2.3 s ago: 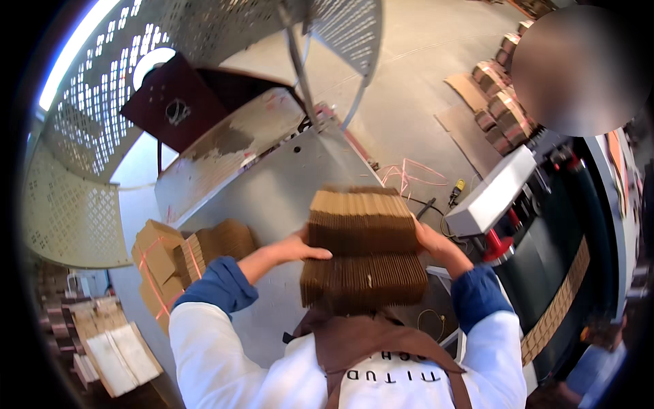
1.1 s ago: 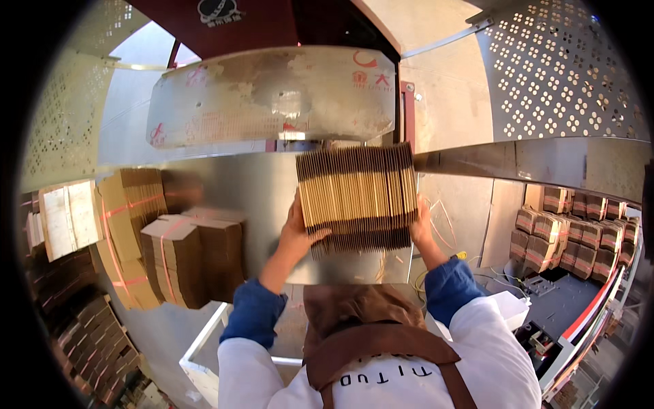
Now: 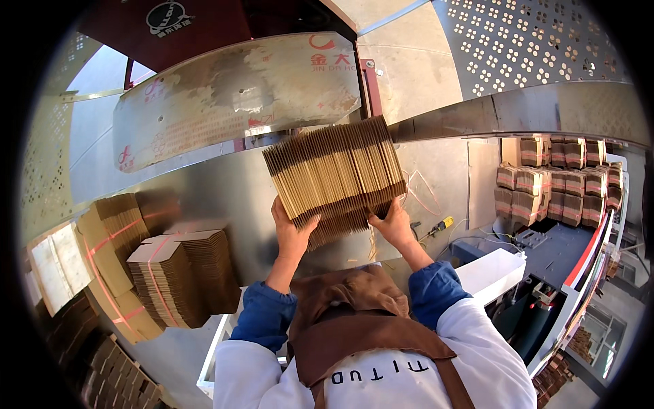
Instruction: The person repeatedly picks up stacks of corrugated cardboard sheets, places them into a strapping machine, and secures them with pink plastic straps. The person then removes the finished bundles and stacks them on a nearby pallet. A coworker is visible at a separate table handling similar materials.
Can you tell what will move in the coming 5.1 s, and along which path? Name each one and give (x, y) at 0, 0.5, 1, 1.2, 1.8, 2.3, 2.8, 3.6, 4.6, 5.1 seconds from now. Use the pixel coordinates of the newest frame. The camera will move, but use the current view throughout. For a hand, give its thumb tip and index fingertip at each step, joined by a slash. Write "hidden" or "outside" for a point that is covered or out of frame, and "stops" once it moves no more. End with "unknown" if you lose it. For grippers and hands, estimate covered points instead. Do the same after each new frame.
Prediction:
stack of flat cardboard box blanks: (335, 179) (327, 141) (328, 128) (324, 124) (327, 122) (327, 120) (325, 120) (325, 120) (291, 246) (343, 201)
left hand: (318, 219)/(287, 195) (299, 184)/(279, 158) (299, 169)/(281, 146) (300, 165)/(279, 143) (304, 163)/(275, 135) (305, 159)/(277, 130) (306, 160)/(274, 132) (305, 158)/(276, 132) (267, 233)/(253, 220) (314, 180)/(319, 175)
right hand: (372, 216)/(391, 197) (361, 188)/(378, 171) (359, 176)/(377, 155) (359, 176)/(377, 155) (364, 176)/(378, 159) (362, 173)/(379, 153) (362, 172)/(376, 157) (359, 173)/(374, 155) (339, 212)/(344, 190) (403, 204)/(412, 192)

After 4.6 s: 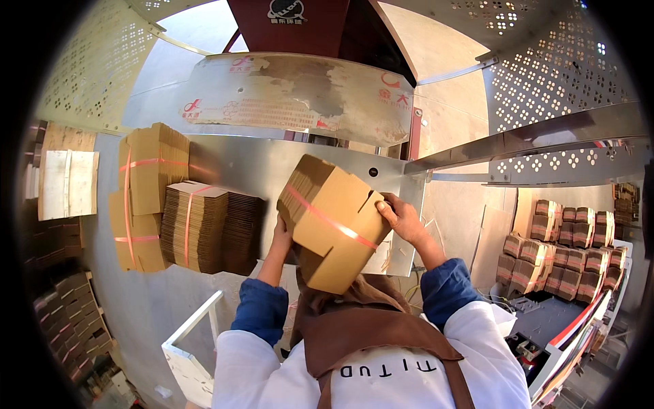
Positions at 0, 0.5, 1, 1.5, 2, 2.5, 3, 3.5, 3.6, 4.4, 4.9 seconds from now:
stack of flat cardboard box blanks: (332, 223) (386, 196) (350, 185) (350, 185) (350, 185) (390, 201) (381, 207) (389, 207) (387, 209) (391, 146) (390, 133)
strapped bundle of cardboard box blanks: (212, 228) (212, 228) (212, 228) (227, 214) (255, 215) (261, 200) (281, 204) (296, 195) (296, 196) (310, 121) (310, 121)
left hand: (300, 221)/(289, 207) (360, 183)/(363, 183) (214, 276)/(213, 271) (203, 245)/(217, 228) (218, 227)/(217, 218) (222, 191)/(227, 189) (247, 191)/(248, 188) (253, 187)/(262, 183) (254, 204)/(262, 200) (276, 120)/(279, 125) (278, 123)/(279, 127)
right hand: (379, 207)/(383, 196) (427, 220)/(434, 215) (327, 163)/(333, 152) (206, 178)/(217, 160) (259, 248)/(245, 202) (419, 212)/(428, 198) (412, 217)/(420, 205) (424, 226)/(428, 213) (419, 230)/(424, 221) (420, 172)/(425, 176) (394, 149)/(403, 128)

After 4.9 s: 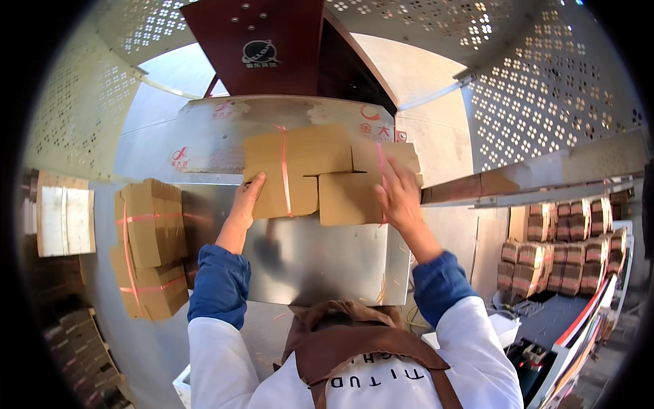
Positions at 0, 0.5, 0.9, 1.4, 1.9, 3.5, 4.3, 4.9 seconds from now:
stack of flat cardboard box blanks: (370, 184) (372, 187) (373, 187) (376, 183) (375, 185) (372, 218) (372, 176) (380, 181)
strapped bundle of cardboard box blanks: (293, 169) (296, 168) (300, 164) (301, 161) (297, 164) (287, 237) (356, 247) (366, 256)
left hand: (262, 174)/(265, 175) (251, 162)/(267, 164) (255, 161)/(268, 164) (257, 162)/(269, 164) (251, 163)/(261, 165) (290, 190)/(288, 205) (307, 241)/(303, 226) (130, 265)/(143, 261)
right hand: (376, 192)/(383, 171) (340, 189)/(341, 168) (341, 189)/(338, 170) (343, 188)/(339, 170) (337, 189)/(333, 171) (357, 267)/(370, 259) (409, 228)/(423, 215) (169, 285)/(183, 273)

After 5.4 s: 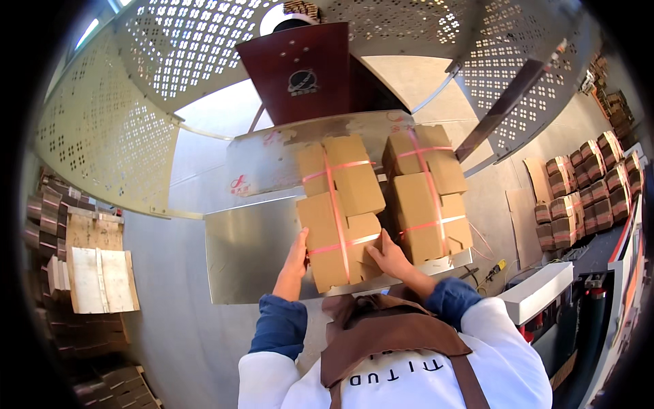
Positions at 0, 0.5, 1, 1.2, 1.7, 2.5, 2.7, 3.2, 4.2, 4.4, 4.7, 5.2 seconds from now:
stack of flat cardboard box blanks: (424, 155) (421, 156) (419, 156) (415, 152) (418, 153) (418, 154) (418, 154) (416, 155) (323, 168) (276, 232) (289, 277) (326, 252)
strapped bundle of cardboard box blanks: (431, 220) (421, 226) (431, 229) (429, 225) (429, 228) (429, 230) (429, 229) (424, 231) (388, 202) (339, 186) (296, 203) (313, 181)
cross-strapped double bundle of cardboard blanks: (339, 213) (342, 211) (350, 212) (348, 209) (349, 210) (347, 209) (349, 208) (349, 208) (345, 265) (358, 273) (378, 234) (394, 206)
left hand: (302, 229)/(312, 232) (308, 201)/(316, 205) (317, 189)/(326, 189) (317, 185)/(325, 185) (319, 188)/(324, 186) (319, 186)/(325, 185) (321, 184)/(326, 185) (321, 182)/(324, 183) (312, 290)/(322, 282) (385, 335)/(388, 325) (261, 253)/(249, 246) (297, 226)/(297, 229)
right hand: (368, 249)/(379, 232) (459, 180)/(456, 181) (454, 177)/(447, 185) (452, 174)/(446, 181) (453, 178)/(450, 184) (450, 177)/(448, 183) (449, 177)/(448, 184) (446, 182)/(446, 185) (359, 156)/(365, 152) (291, 196)/(285, 169) (418, 226)/(434, 211) (427, 196)/(432, 190)

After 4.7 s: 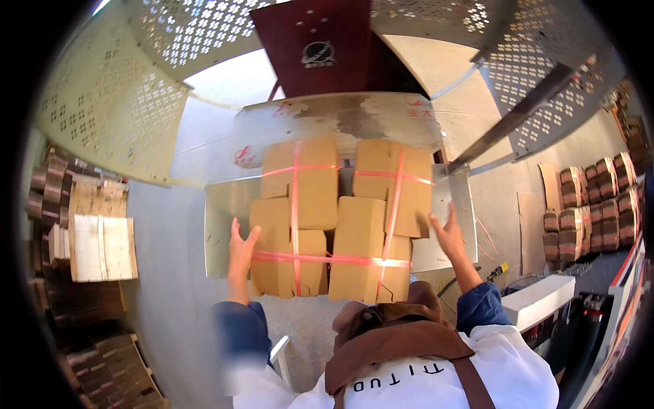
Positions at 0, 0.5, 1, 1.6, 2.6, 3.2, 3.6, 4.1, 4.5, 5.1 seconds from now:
stack of flat cardboard box blanks: (286, 256) (329, 232) (352, 221) (352, 224) (351, 220) (350, 219) (341, 214) (325, 191) (315, 253) (440, 269)
strapped bundle of cardboard box blanks: (301, 179) (330, 154) (360, 146) (362, 149) (362, 149) (361, 145) (354, 141) (342, 148) (338, 196) (493, 228)
cross-strapped double bundle of cardboard blanks: (383, 220) (409, 190) (436, 181) (436, 178) (435, 180) (434, 180) (421, 185) (401, 192) (403, 241) (511, 305)
left hand: (258, 228)/(247, 219) (299, 203)/(299, 206) (328, 155)/(327, 163) (333, 153)/(330, 160) (333, 153)/(329, 156) (333, 152)/(326, 156) (321, 153)/(316, 157) unknown
right hand: (426, 218)/(444, 204) (439, 187)/(445, 181) (463, 177)/(463, 186) (466, 181)/(466, 191) (462, 183)/(468, 191) (459, 181)/(464, 191) (458, 181)/(455, 192) (433, 187)/(428, 188) (437, 243)/(429, 241) (527, 314)/(520, 305)

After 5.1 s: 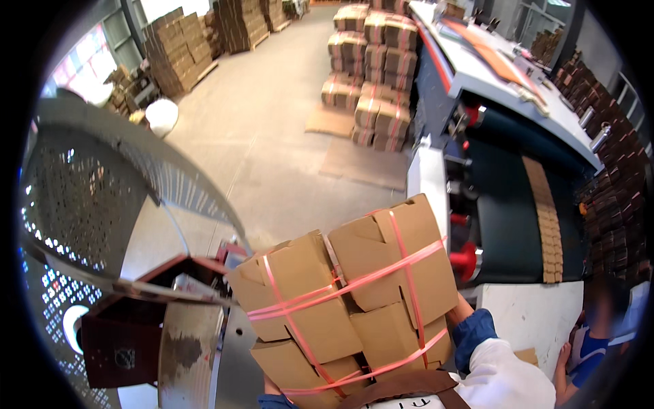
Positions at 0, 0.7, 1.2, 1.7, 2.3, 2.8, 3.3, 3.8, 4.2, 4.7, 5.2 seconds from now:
stack of flat cardboard box blanks: (305, 373) (374, 229) (331, 153) (319, 66) (348, 22) (358, 14) (370, 9) (387, 8) (391, 8) outside outside
strapped bundle of cardboard box blanks: (291, 291) (417, 172) (385, 110) (360, 21) outside outside outside (411, 4) (412, 5) (407, 1) (407, 1)
cross-strapped double bundle of cardboard blanks: (396, 281) (504, 222) (449, 137) (387, 51) (375, 27) (367, 13) (382, 10) (400, 17) (404, 16) (391, 3) (391, 3)
right hand: (417, 262)/(405, 263) (511, 246)/(499, 244) (455, 137)/(446, 142) (389, 93)/(383, 99) (362, 60)/(359, 68) (355, 54)/(355, 61) (382, 29)/(385, 36) (406, 19)/(410, 25) (400, 19)/(407, 23) (384, 16)/(393, 17) (336, 38)/(340, 40)

